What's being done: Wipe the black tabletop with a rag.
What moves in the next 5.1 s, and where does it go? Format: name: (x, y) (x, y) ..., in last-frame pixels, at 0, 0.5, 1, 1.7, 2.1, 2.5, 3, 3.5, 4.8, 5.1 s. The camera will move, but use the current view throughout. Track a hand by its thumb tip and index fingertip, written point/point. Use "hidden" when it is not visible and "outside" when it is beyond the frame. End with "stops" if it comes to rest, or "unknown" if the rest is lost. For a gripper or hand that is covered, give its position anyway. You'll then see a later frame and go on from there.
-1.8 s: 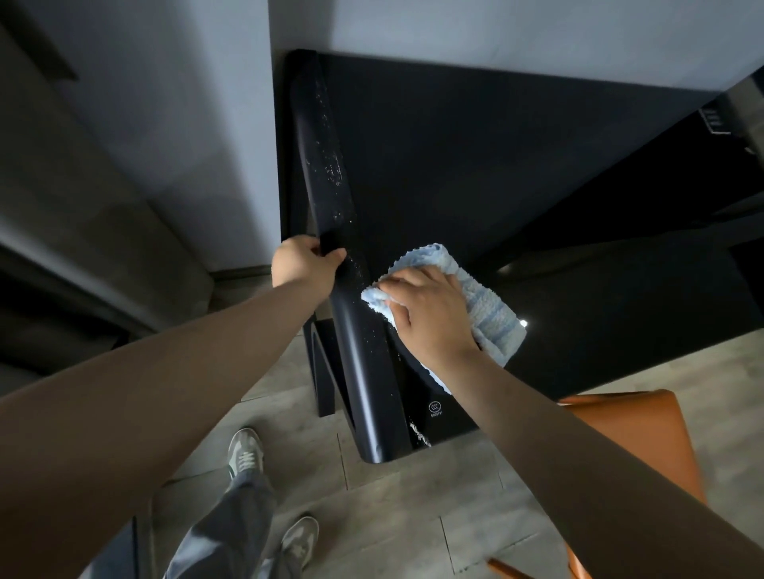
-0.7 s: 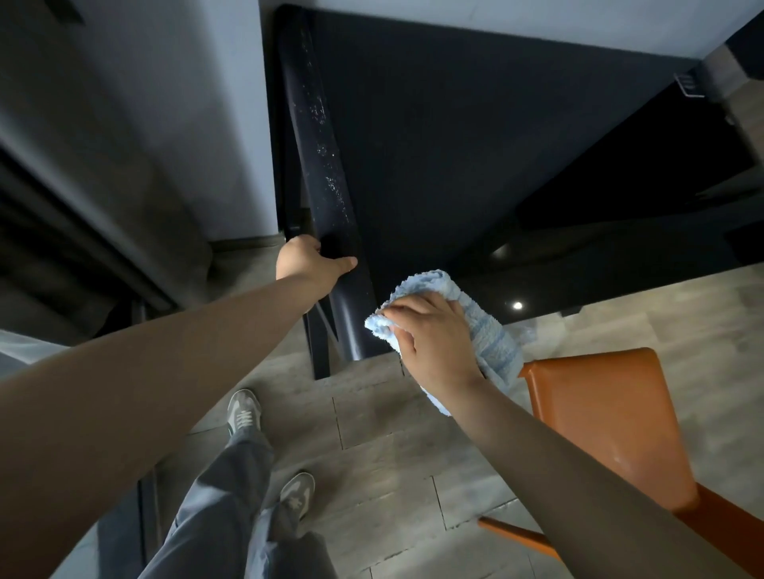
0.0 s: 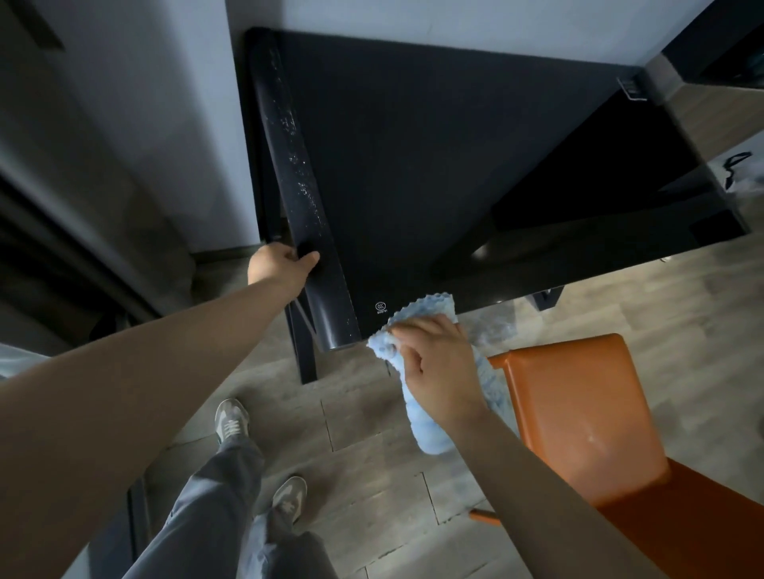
light blue rag: (427, 368) (357, 201) (310, 88) (293, 49) (296, 64) (296, 87) (303, 125) (316, 180) (359, 370) (373, 382)
left hand: (314, 252)/(301, 270) (233, 186)/(227, 199) (189, 134)/(182, 135) (191, 113)/(184, 107) (182, 117)/(174, 109) (179, 138)/(174, 132) (179, 161)/(173, 153) (184, 203)/(178, 192) (250, 342)/(240, 321) (255, 342)/(244, 318)
right hand: (414, 345)/(390, 334) (341, 169)/(323, 152) (294, 41)/(285, 35) (247, 44)/(255, 16) (248, 60)/(253, 36) (255, 89)/(260, 62) (264, 132)/(267, 103) (277, 191)/(280, 160) (341, 377)/(323, 341) (352, 381)/(335, 342)

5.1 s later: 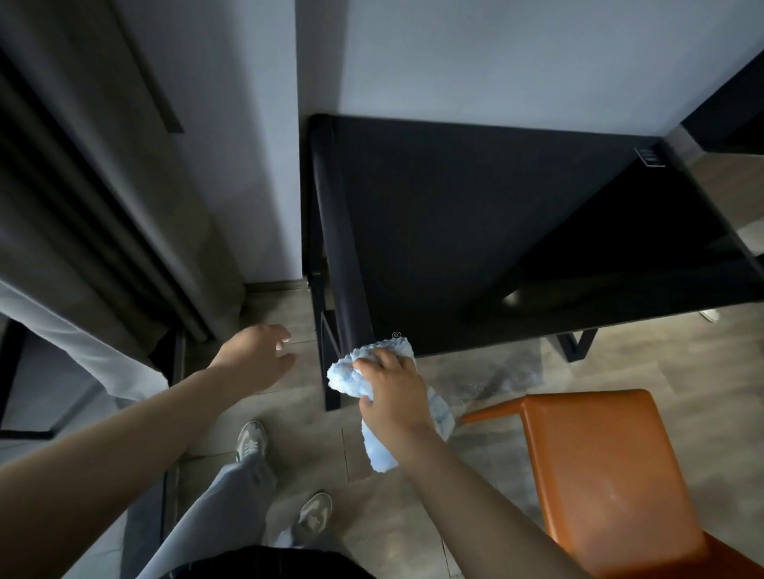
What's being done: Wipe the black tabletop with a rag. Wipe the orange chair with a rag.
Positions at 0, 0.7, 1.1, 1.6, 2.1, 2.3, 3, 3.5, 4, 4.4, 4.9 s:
light blue rag: (384, 394) (316, 205) (326, 198) (335, 255) (336, 392) (349, 466) outside outside outside outside outside
left hand: (294, 350)/(287, 332) (226, 246)/(223, 239) (228, 225)/(225, 222) (224, 234)/(223, 227) (234, 297)/(236, 284) (248, 354)/(254, 334) (498, 571)/(505, 525) (641, 520)/(631, 497) outside outside outside
right hand: (367, 391)/(356, 357) (295, 207)/(274, 187) (291, 194)/(292, 178) (298, 255)/(301, 235) (309, 372)/(317, 343) (335, 430)/(350, 395) outside outside outside outside outside

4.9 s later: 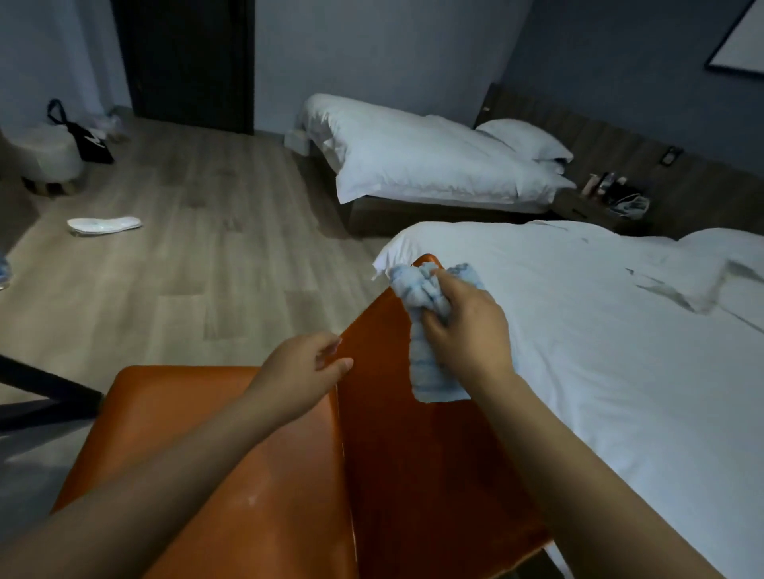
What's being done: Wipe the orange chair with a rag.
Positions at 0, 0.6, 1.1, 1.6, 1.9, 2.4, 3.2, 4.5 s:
light blue rag: (434, 328) (343, 443) (326, 488) (336, 492) (334, 440) (428, 311) (363, 372) (466, 377)
left hand: (350, 355)/(340, 333) (282, 430)/(277, 404) (292, 445)/(287, 414) (355, 496)/(348, 444) (340, 422)/(333, 394) (435, 294)/(414, 268) (363, 363)/(356, 346) (469, 354)/(460, 324)
right hand: (424, 302)/(428, 276) (347, 408)/(354, 379) (344, 443)/(357, 404) (456, 397)/(466, 362) (459, 398)/(466, 377) (456, 397)/(464, 378) (445, 399)/(454, 376) (517, 442)/(529, 405)

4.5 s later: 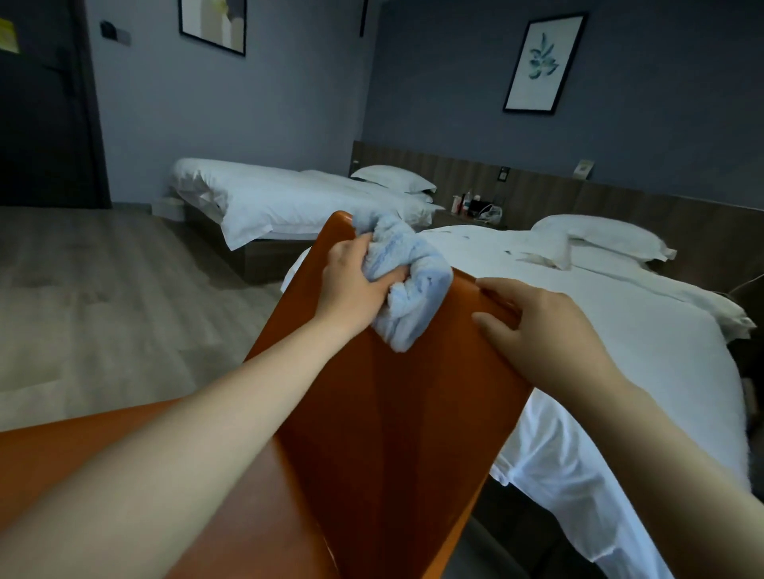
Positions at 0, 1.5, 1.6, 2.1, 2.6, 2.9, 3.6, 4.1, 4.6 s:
light blue rag: (406, 277) (431, 369) (457, 340) (502, 385) (428, 542) outside outside outside (248, 457)
left hand: (403, 262)/(385, 246) (414, 335)/(406, 346) (446, 309)/(430, 297) (511, 371)/(481, 321) (432, 508)/(433, 496) outside/(368, 568) outside/(240, 530) outside/(158, 578) outside/(78, 532)
right hand: (473, 310)/(472, 276) (535, 391)/(556, 337) (549, 397)/(567, 343) (561, 420)/(582, 365) (529, 469)/(546, 413) (503, 501)/(512, 440) outside/(328, 534) outside/(272, 534) (242, 440)/(270, 398)

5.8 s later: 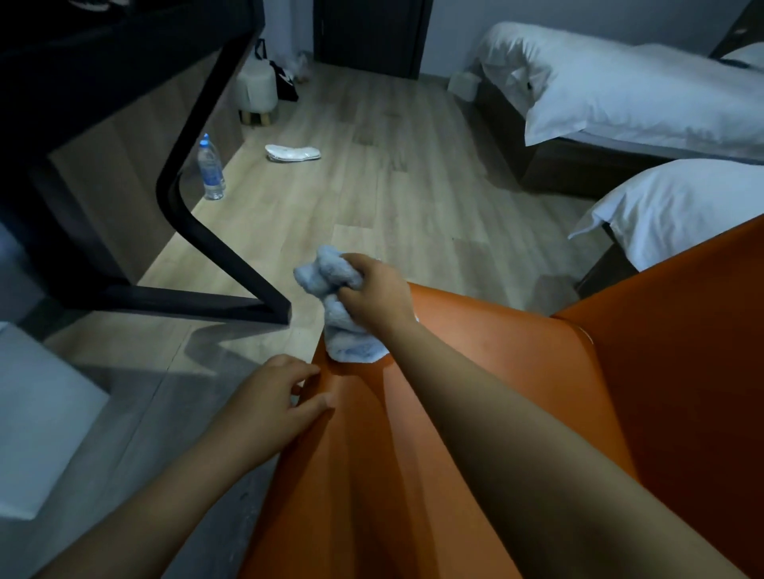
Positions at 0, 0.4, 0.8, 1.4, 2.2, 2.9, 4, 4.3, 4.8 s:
light blue rag: (346, 308) (557, 383) (611, 451) (474, 392) (510, 471) (643, 559) outside outside outside
left hand: (335, 391)/(324, 358) (405, 410)/(392, 365) (420, 493)/(404, 437) (322, 480)/(311, 425) (357, 523)/(341, 450) outside/(397, 537) outside outside/(349, 568) outside/(360, 541)
right hand: (350, 284)/(337, 268) (565, 342)/(558, 320) (579, 428)/(622, 393) (445, 379)/(479, 331) (510, 422)/(498, 380) (592, 526)/(642, 475) outside/(430, 495) outside/(683, 544) outside/(617, 568)

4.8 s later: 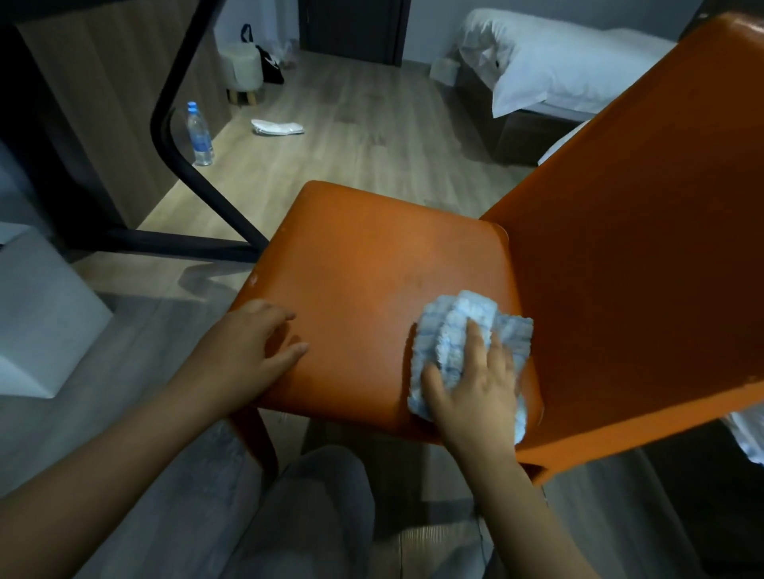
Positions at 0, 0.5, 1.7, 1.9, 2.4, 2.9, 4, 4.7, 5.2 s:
light blue rag: (466, 358) (305, 345) (265, 327) (256, 266) (330, 181) (325, 197) (249, 324) (206, 444) (332, 557)
left hand: (310, 336)/(298, 300) (201, 352)/(191, 320) (273, 326)/(258, 298) (265, 261)/(243, 243) (332, 170)/(312, 155) (327, 191)/(310, 190) (261, 308)/(242, 308) (195, 435)/(182, 441) (350, 554)/(317, 512)
right hand: (428, 364)/(475, 320) (263, 371)/(308, 302) (340, 263)/(350, 240) (358, 245)/(373, 229) (364, 245)/(373, 228) (362, 245)/(372, 228) (368, 248)/(377, 237) (359, 305)/(362, 284) outside/(418, 445)

